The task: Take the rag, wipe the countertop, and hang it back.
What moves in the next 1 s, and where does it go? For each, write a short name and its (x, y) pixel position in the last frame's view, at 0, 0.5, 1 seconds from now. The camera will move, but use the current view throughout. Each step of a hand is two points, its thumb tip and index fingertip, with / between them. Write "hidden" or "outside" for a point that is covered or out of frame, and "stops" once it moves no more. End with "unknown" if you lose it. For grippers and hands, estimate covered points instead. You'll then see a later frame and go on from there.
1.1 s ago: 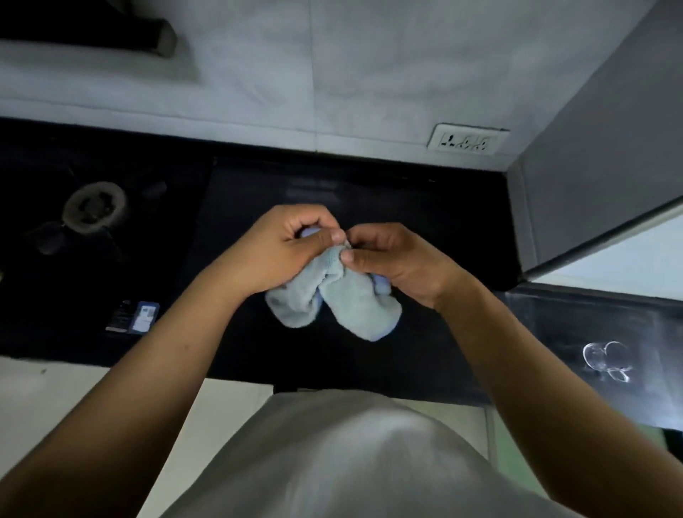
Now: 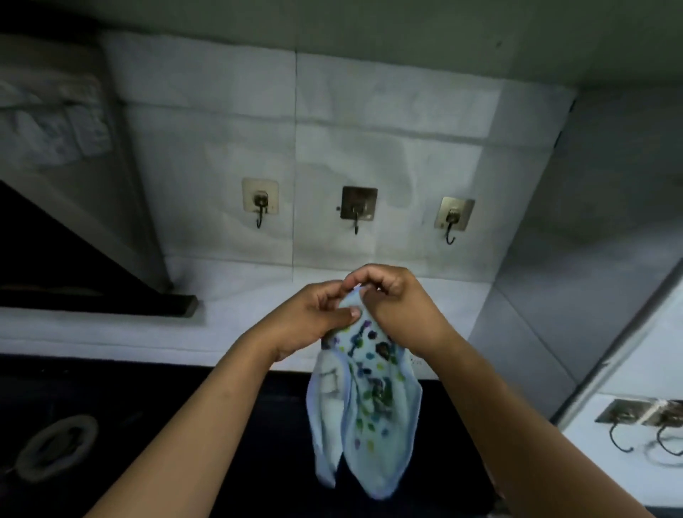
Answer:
light blue polka-dot rag: (365, 393) (379, 362) (354, 266)
left hand: (359, 310)/(366, 305) (354, 354)/(346, 351) (321, 204)/(316, 222)
right hand: (370, 288)/(345, 290) (385, 274)/(385, 281) (393, 207)/(395, 221)

